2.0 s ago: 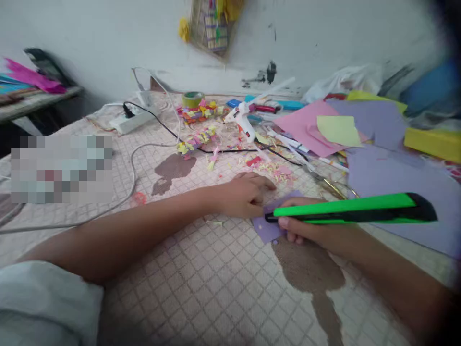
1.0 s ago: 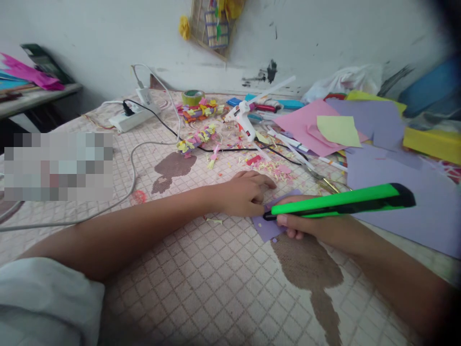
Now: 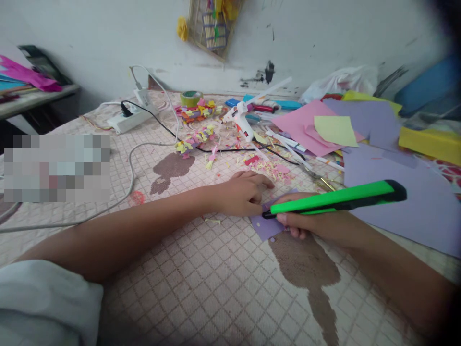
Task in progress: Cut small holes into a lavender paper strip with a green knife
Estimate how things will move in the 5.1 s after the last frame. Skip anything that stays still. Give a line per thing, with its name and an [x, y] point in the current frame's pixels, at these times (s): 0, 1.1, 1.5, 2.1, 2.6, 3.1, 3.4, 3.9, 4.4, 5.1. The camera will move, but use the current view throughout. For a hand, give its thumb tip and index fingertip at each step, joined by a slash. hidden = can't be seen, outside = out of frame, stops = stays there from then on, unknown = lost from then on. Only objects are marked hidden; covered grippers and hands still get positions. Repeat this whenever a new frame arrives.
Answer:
green and black utility knife: [330, 202] [332, 201] [332, 204] [333, 202] [333, 202] [337, 200] [340, 200] [348, 200] [342, 203] [343, 202]
lavender paper strip: [268, 219] [268, 220] [269, 220] [269, 220] [268, 220] [270, 220] [269, 220] [273, 213] [275, 203] [273, 204]
left hand: [262, 210]/[250, 215] [261, 210]/[250, 216] [261, 210]/[250, 215] [262, 211]/[249, 215] [261, 210]/[249, 215] [262, 212]/[248, 215] [260, 215]/[264, 209] [260, 223]/[268, 206] [264, 226]/[266, 201] [265, 228]/[272, 201]
right hand: [274, 218]/[272, 212] [273, 218]/[272, 213] [273, 217]/[270, 213] [274, 219]/[272, 215] [273, 218]/[275, 216] [278, 213]/[280, 217] [279, 213]/[282, 216] [279, 211]/[281, 212] [277, 213]/[278, 213] [279, 213]/[279, 218]

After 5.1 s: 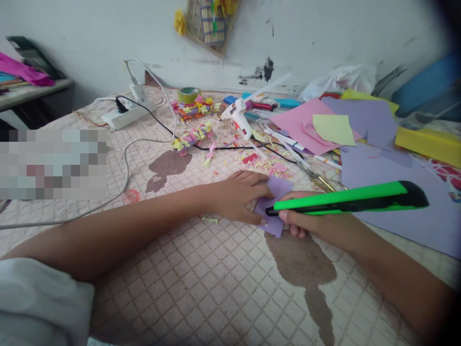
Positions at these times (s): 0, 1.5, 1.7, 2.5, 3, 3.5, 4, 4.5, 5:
right hand: [277, 212]/[277, 216] [276, 212]/[277, 214] [277, 213]/[279, 215] [278, 213]/[279, 215] [280, 212]/[284, 218] [280, 215]/[283, 217] [280, 214]/[285, 218] [279, 210]/[284, 217] [281, 212]/[287, 220]

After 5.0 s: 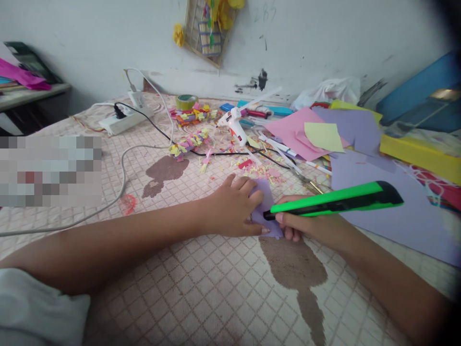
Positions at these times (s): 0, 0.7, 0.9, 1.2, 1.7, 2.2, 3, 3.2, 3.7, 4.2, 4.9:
lavender paper strip: [264, 207] [263, 208] [263, 209] [263, 209] [264, 218] [266, 220] [263, 220] [263, 221] [262, 222] [268, 225] [269, 225]
left hand: [267, 235]/[257, 203] [268, 234]/[255, 200] [270, 235]/[253, 200] [270, 232]/[252, 200] [272, 232]/[248, 208] [272, 231]/[245, 214] [263, 230]/[244, 215] [257, 229]/[243, 216] [242, 233]/[247, 212] [261, 242]/[245, 238] [259, 247]/[255, 237]

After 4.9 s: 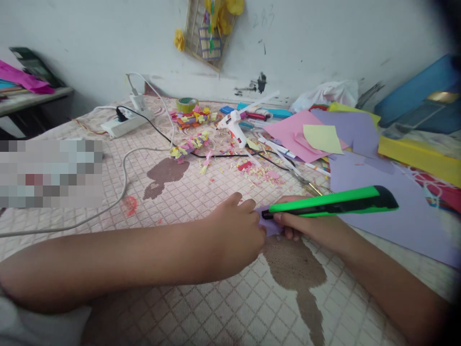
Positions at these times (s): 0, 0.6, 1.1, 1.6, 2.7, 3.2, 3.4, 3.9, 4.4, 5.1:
green and black utility knife: [326, 205] [330, 210] [330, 210] [342, 205] [347, 232] [344, 232] [345, 231] [344, 232] [344, 232] [352, 208]
lavender paper strip: [269, 226] [272, 230] [268, 262] [261, 243] [273, 238] [273, 237] [273, 236] [273, 236] [272, 236] [296, 236]
left hand: [259, 248]/[255, 238] [273, 266]/[266, 226] [285, 264]/[264, 227] [259, 225]/[262, 202] [262, 213]/[265, 200] [267, 212]/[265, 201] [266, 211]/[266, 201] [267, 213]/[266, 202] [268, 212]/[266, 200] [260, 196]/[261, 184]
right hand: [273, 215]/[277, 222] [270, 214]/[277, 221] [269, 213]/[275, 220] [286, 188]/[283, 187] [278, 206]/[281, 183] [279, 206]/[282, 184] [279, 204]/[283, 182] [278, 206]/[282, 183] [279, 205]/[283, 183] [295, 205]/[290, 182]

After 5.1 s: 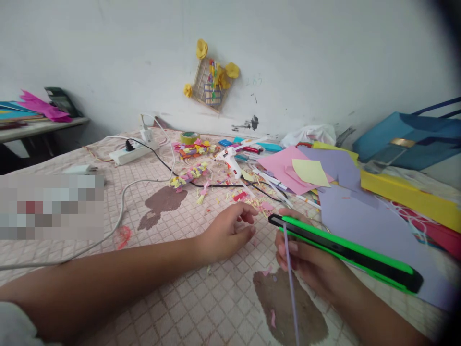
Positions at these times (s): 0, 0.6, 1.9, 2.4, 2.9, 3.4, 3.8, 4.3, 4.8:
green and black utility knife: [339, 248] [334, 266] [348, 256] [323, 236] [322, 228] [323, 234] [327, 237] [314, 228] [312, 230]
lavender paper strip: [290, 277] [264, 270] [261, 266] stops
left hand: [254, 230]/[255, 217] [262, 250]/[265, 220] [255, 252]/[268, 222] [254, 245]/[262, 218] [256, 245]/[264, 223] [254, 245]/[264, 224] [255, 245]/[263, 223] [255, 246]/[264, 230] [262, 238]/[257, 249]
right hand: [287, 242]/[282, 217] [272, 237]/[275, 214] [280, 240]/[278, 232] [282, 234]/[271, 237] [293, 231]/[286, 230] [283, 231]/[287, 226] [279, 236]/[289, 228] [299, 222]/[290, 225] [285, 234]/[296, 229]

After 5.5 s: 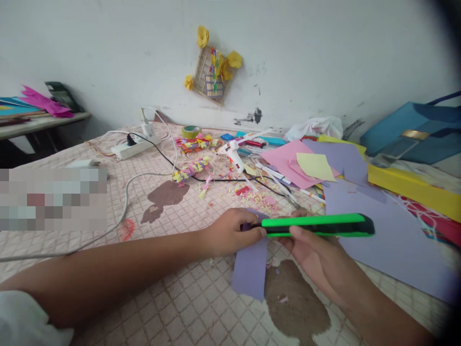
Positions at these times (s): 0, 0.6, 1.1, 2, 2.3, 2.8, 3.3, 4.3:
green and black utility knife: [311, 227] [299, 217] [301, 218] [304, 219] [310, 223] [314, 230] [320, 231] [338, 264]
lavender paper strip: [251, 259] [249, 252] [250, 253] [254, 257] [256, 261] [255, 268] [262, 257] [258, 261]
left hand: [266, 232]/[250, 240] [260, 226]/[251, 236] [265, 227]/[249, 237] [258, 233]/[260, 241] [259, 233]/[265, 243] [263, 240]/[268, 250] [255, 228]/[262, 232] [256, 225]/[263, 215]
right hand: [291, 223]/[297, 220] [314, 209]/[310, 194] [308, 211]/[303, 203] [306, 210]/[303, 209] [300, 224]/[293, 214] [290, 229]/[281, 225] [298, 226]/[281, 218] [265, 246]/[264, 231]

